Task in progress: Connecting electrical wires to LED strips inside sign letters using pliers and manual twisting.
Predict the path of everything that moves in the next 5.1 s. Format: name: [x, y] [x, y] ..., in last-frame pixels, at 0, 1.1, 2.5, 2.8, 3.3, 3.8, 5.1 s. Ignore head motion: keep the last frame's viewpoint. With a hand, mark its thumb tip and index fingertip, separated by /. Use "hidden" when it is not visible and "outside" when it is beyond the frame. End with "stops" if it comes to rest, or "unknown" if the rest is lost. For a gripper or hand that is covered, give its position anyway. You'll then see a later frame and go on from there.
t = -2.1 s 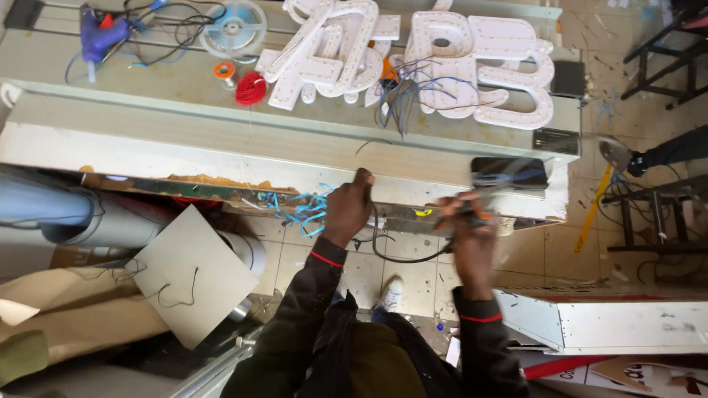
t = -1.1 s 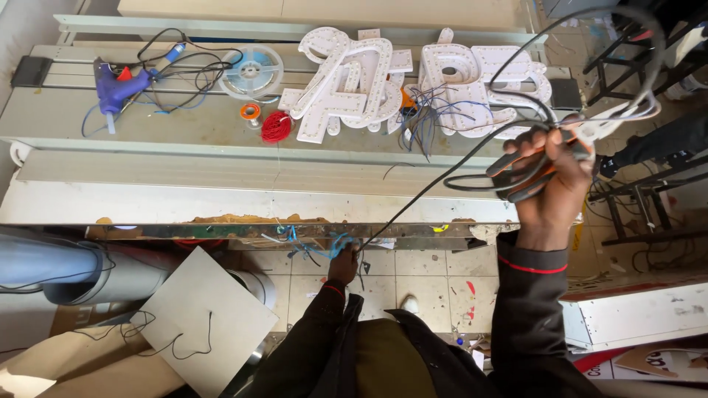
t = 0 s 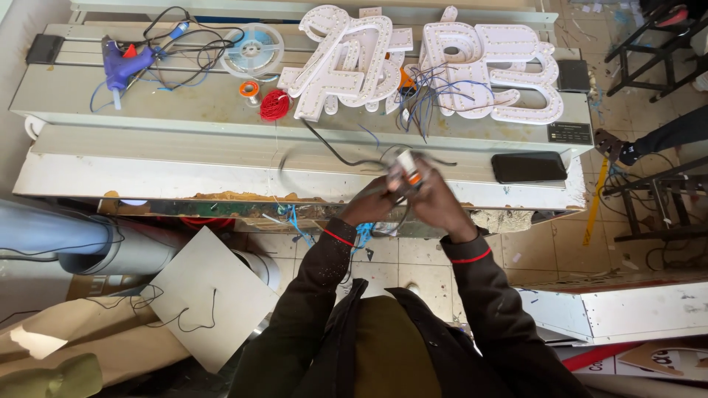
orange-handled pliers: [412, 174] [481, 161] [483, 224] [521, 253] [497, 243] [425, 203] [455, 217]
black electrical cable with thin inner wires: [371, 164] [431, 143] [435, 205] [481, 220] [441, 214] [401, 167] [439, 198]
left hand: [398, 191]/[404, 190] [348, 160]/[365, 163] [378, 172]/[398, 178] [402, 248]/[399, 256] [418, 229]/[434, 228] [414, 209]/[407, 177] [433, 164]/[449, 168]
right hand: [389, 182]/[393, 175] [456, 160]/[460, 158] [468, 215]/[472, 215] [504, 243]/[509, 239] [463, 244]/[469, 230] [404, 202]/[399, 204] [444, 223]/[442, 224]

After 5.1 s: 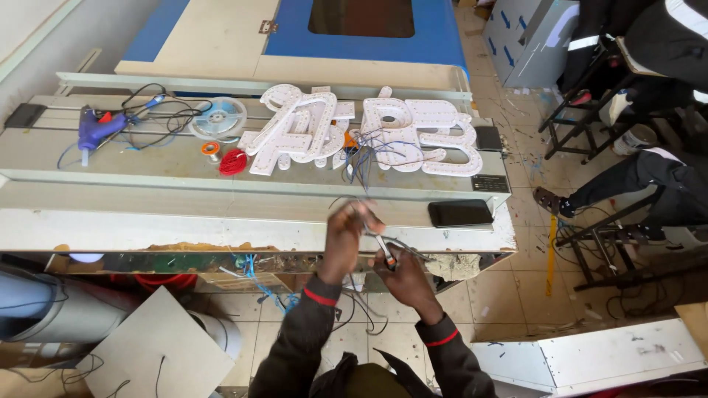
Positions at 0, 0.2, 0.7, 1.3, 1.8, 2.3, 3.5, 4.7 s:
orange-handled pliers: [388, 256] [348, 237] [307, 241] [387, 238] [388, 259] [365, 252] [348, 255] [376, 307]
black electrical cable with thin inner wires: [371, 238] [347, 223] [299, 220] [354, 221] [332, 219] [347, 222] [328, 235] [300, 239]
left hand: [361, 206]/[374, 209] [310, 176]/[314, 179] [255, 165]/[259, 164] [319, 217]/[335, 212] [316, 226]/[324, 221] [336, 231]/[342, 221] [318, 208]/[330, 219] [204, 133]/[216, 128]
right hand: [378, 262]/[377, 263] [345, 251]/[347, 245] [313, 260]/[309, 243] [373, 251]/[365, 249] [386, 267]/[383, 263] [349, 262]/[342, 245] [335, 257]/[333, 260] [367, 316]/[368, 322]

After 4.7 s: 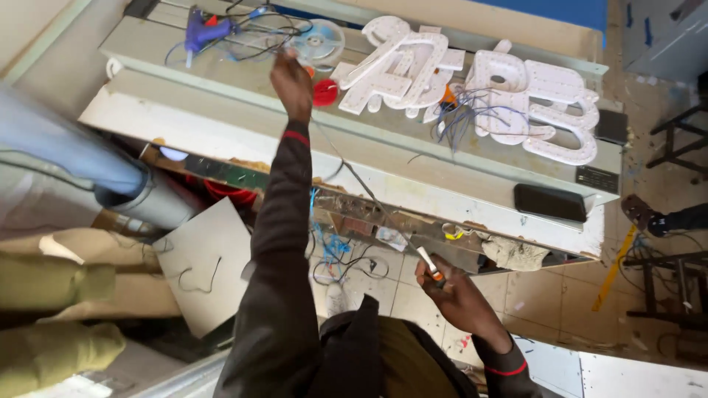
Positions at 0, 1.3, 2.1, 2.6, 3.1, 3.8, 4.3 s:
orange-handled pliers: [434, 272] [452, 215] [473, 184] stops
black electrical cable with thin inner wires: [365, 188] [371, 252] [379, 230] [338, 174] [390, 297] [399, 204] [370, 216]
left hand: [287, 59]/[299, 56] [365, 225]/[365, 224] [366, 203]/[369, 202] [308, 139]/[319, 137] [207, 117]/[219, 113] [363, 240]/[367, 219] [369, 220]/[374, 217]
right hand: [420, 278]/[420, 284] [441, 222]/[445, 216] [391, 258]/[387, 259] [339, 156]/[339, 191] [478, 244]/[470, 241] [515, 177]/[505, 190] [391, 253]/[392, 221]

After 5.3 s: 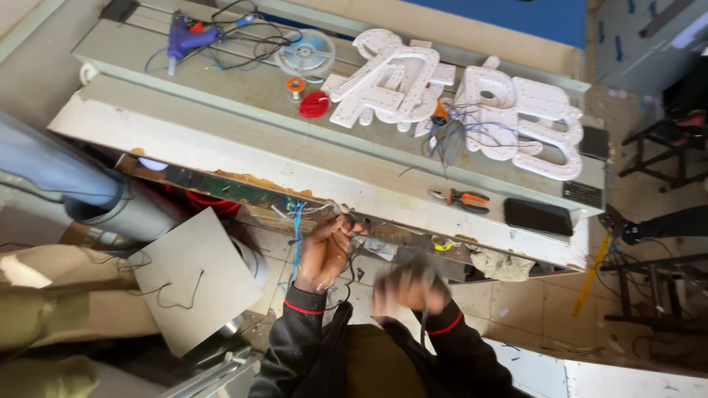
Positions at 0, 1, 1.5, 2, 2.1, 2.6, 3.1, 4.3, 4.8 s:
black electrical cable with thin inner wires: [354, 243] [317, 254] [409, 218] [387, 205] [369, 196] [330, 264] [338, 237] [296, 184] [297, 256]
left hand: [342, 217]/[347, 215] [164, 130]/[163, 123] [348, 238]/[380, 254] [344, 255]/[350, 254] [317, 237]/[323, 244] [323, 212]/[331, 224] [335, 221]/[339, 232] [232, 127]/[248, 137] [109, 127]/[111, 118]
right hand: [413, 312]/[378, 301] [413, 324]/[404, 322] [471, 181]/[455, 193] [455, 152]/[440, 142] [451, 180]/[447, 167] [337, 300]/[318, 267] [329, 258]/[326, 238] [314, 204]/[318, 195] [362, 323]/[356, 324]

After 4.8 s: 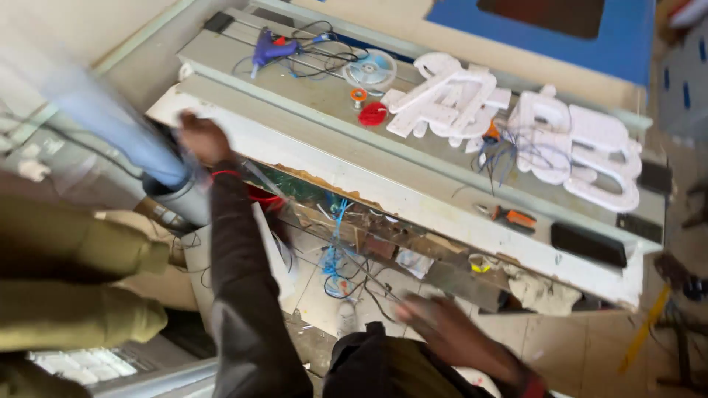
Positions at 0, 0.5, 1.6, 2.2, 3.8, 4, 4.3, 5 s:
black electrical cable with thin inner wires: [337, 245] [442, 265] [455, 186] [411, 224] [354, 244] [409, 258] [460, 270] [423, 212]
left hand: [192, 111]/[194, 103] [397, 236]/[407, 270] [400, 216]/[403, 215] [404, 218]/[409, 221] [249, 135]/[232, 121] [357, 156]/[374, 163] [454, 278]/[463, 294] [354, 181]/[359, 188]
right hand: [397, 313]/[390, 314] [492, 229]/[480, 238] [549, 250]/[534, 234] [405, 257]/[410, 232] [435, 307]/[433, 318] [486, 286]/[471, 294] [528, 232]/[514, 235] [530, 283]/[510, 273]

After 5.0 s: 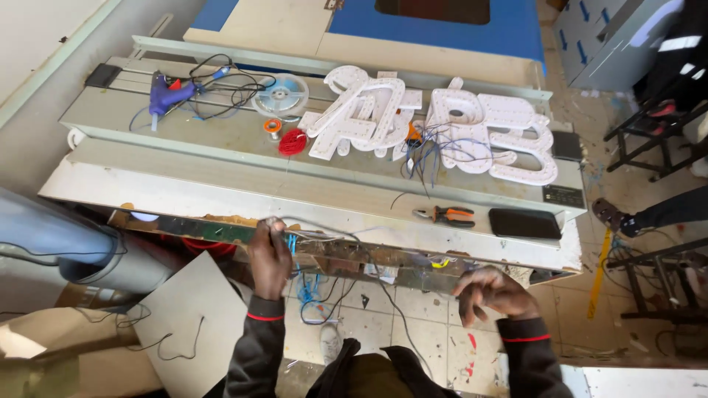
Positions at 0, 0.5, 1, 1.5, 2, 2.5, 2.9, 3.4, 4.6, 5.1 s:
black electrical cable with thin inner wires: [354, 239] [348, 279] [354, 267] [338, 263] [270, 212] [291, 262] [385, 287] [360, 263] [337, 222] [401, 204]
left hand: [277, 225]/[285, 231] [339, 259]/[341, 253] [342, 249]/[348, 249] [301, 216]/[311, 228] [200, 150]/[214, 156] [145, 165]/[155, 160] [380, 298]/[384, 305] [330, 280]/[339, 286] [189, 203]/[192, 207] [351, 179]/[356, 190]
right hand: [471, 284]/[451, 277] [354, 293]/[352, 273] [358, 262]/[357, 228] [350, 262]/[339, 269] [283, 251]/[281, 249] [428, 352]/[426, 364] [407, 267]/[390, 275] [410, 288]/[400, 266] [473, 228]/[464, 233] [470, 173]/[464, 188]

